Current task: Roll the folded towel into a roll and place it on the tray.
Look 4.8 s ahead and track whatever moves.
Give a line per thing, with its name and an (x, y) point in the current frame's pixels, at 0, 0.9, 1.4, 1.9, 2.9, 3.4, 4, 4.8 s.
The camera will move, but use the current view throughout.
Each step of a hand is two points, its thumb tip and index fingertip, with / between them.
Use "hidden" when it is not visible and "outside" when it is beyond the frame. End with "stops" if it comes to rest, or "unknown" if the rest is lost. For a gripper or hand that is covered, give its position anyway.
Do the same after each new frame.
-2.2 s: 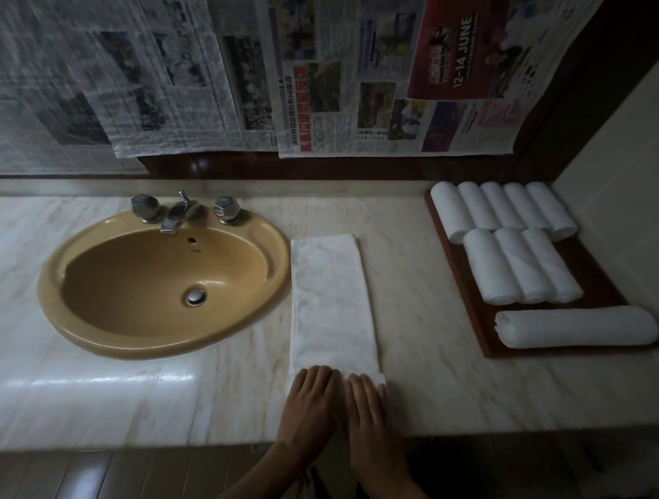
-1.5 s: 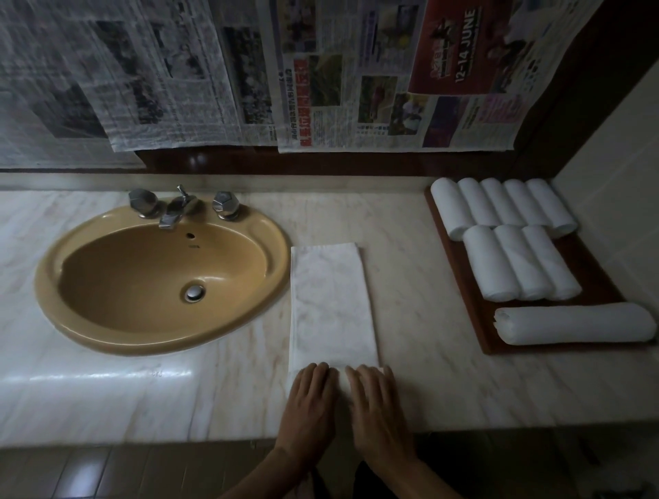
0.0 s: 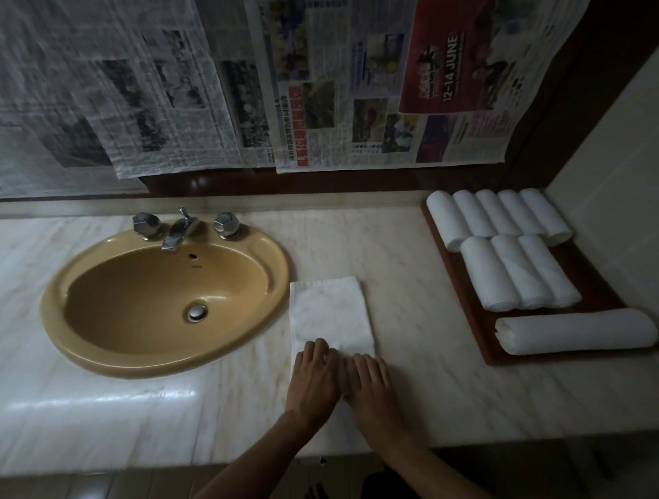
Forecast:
small white towel: (332, 334) (323, 360) (320, 387) (323, 382) (330, 361) (328, 357) (328, 354) (328, 372)
left hand: (338, 367)/(339, 366) (331, 415)/(327, 380) (332, 454)/(320, 402) (334, 416)/(323, 383) (329, 390)/(318, 342) (329, 390)/(321, 341) (323, 375)/(319, 333) (320, 388)/(311, 354)
right hand: (343, 409)/(348, 367) (355, 413)/(357, 379) (341, 447)/(337, 404) (352, 436)/(347, 392) (342, 437)/(343, 365) (327, 418)/(341, 365) (337, 377)/(339, 326) (336, 392)/(337, 355)

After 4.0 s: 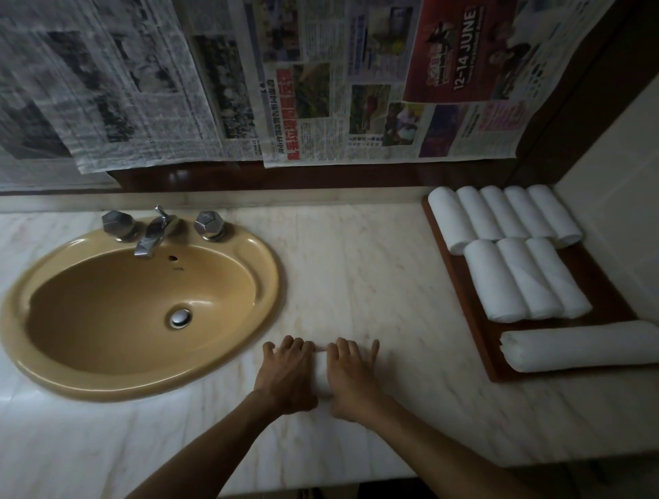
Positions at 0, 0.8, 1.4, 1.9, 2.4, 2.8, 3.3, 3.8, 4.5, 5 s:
small white towel: (321, 372) (321, 393) (319, 404) (322, 405) (413, 342) (566, 283) (598, 257) (579, 274) (573, 276) (592, 269)
left hand: (316, 396)/(311, 348) (313, 410)/(303, 372) (312, 426)/(301, 385) (310, 435)/(310, 388) (381, 343)/(390, 316) (529, 278)/(550, 249) (534, 264)/(509, 232) (530, 261)/(495, 239) (546, 263)/(501, 235) (548, 265)/(524, 238)
right hand: (331, 398)/(333, 342) (330, 417)/(332, 374) (330, 431)/(332, 383) (335, 439)/(334, 386) (421, 367)/(429, 332) (551, 300)/(572, 253) (582, 264)/(611, 239) (574, 263)/(583, 255) (572, 259)/(571, 259) (568, 256)/(570, 234)

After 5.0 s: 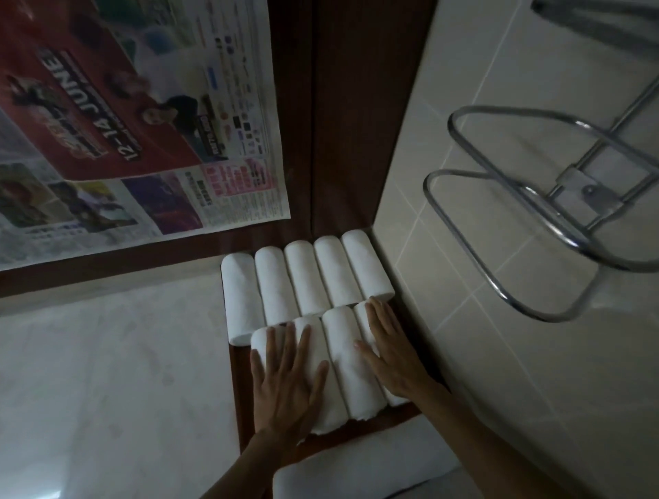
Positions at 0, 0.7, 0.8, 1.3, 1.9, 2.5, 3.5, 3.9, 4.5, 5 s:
left hand: (324, 364)/(304, 325) (326, 355)/(310, 322) (328, 356)/(311, 324) (328, 259)/(308, 238) (332, 262)/(320, 240) (354, 252)/(332, 235) (320, 267)/(299, 245) (281, 268)/(263, 245) (249, 272)/(235, 251) (221, 266)/(210, 255)
right hand: (354, 341)/(369, 301) (345, 347)/(343, 311) (344, 347)/(343, 311) (337, 260)/(340, 242) (356, 249)/(361, 231) (357, 256)/(363, 235) (325, 275)/(329, 252) (307, 258)/(307, 243) (285, 274)/(287, 248) (341, 248)/(347, 237)

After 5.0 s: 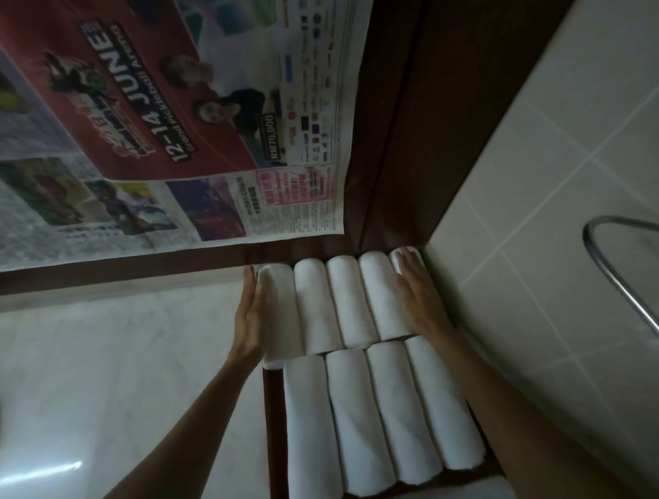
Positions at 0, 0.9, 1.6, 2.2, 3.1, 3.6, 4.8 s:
left hand: (261, 280)/(249, 265) (271, 291)/(247, 273) (320, 411)/(291, 374) (351, 403)/(291, 365) (365, 404)/(350, 357) (391, 436)/(365, 378) (378, 427)/(328, 360)
right hand: (394, 270)/(399, 255) (418, 285)/(431, 260) (443, 380)/(441, 346) (395, 407)/(442, 336) (396, 400)/(388, 357) (402, 425)/(398, 372) (416, 407)/(425, 353)

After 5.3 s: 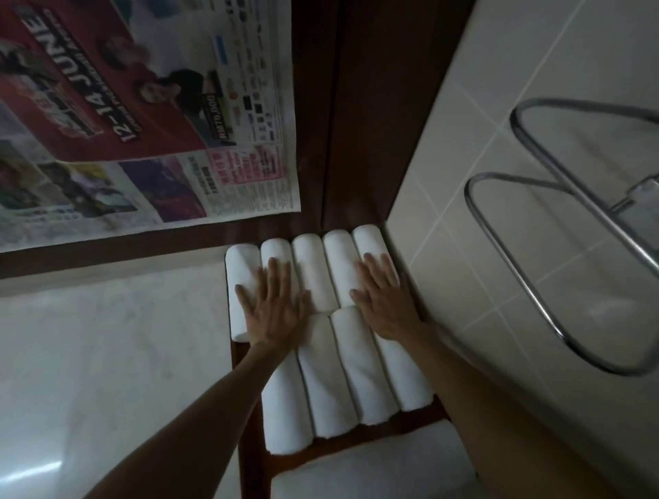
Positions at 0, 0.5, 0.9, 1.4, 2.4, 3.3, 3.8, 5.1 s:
left hand: (305, 291)/(282, 263) outside/(364, 481) outside/(339, 473) outside/(342, 447) (357, 488)/(331, 420) (339, 443)/(318, 391) (337, 450)/(314, 394) (320, 296)/(299, 267)
right hand: (352, 288)/(359, 268) (396, 455)/(392, 449) (402, 440)/(404, 452) (388, 496)/(393, 439) (388, 441)/(390, 389) (385, 420)/(382, 372) (390, 407)/(382, 372) (344, 301)/(345, 274)

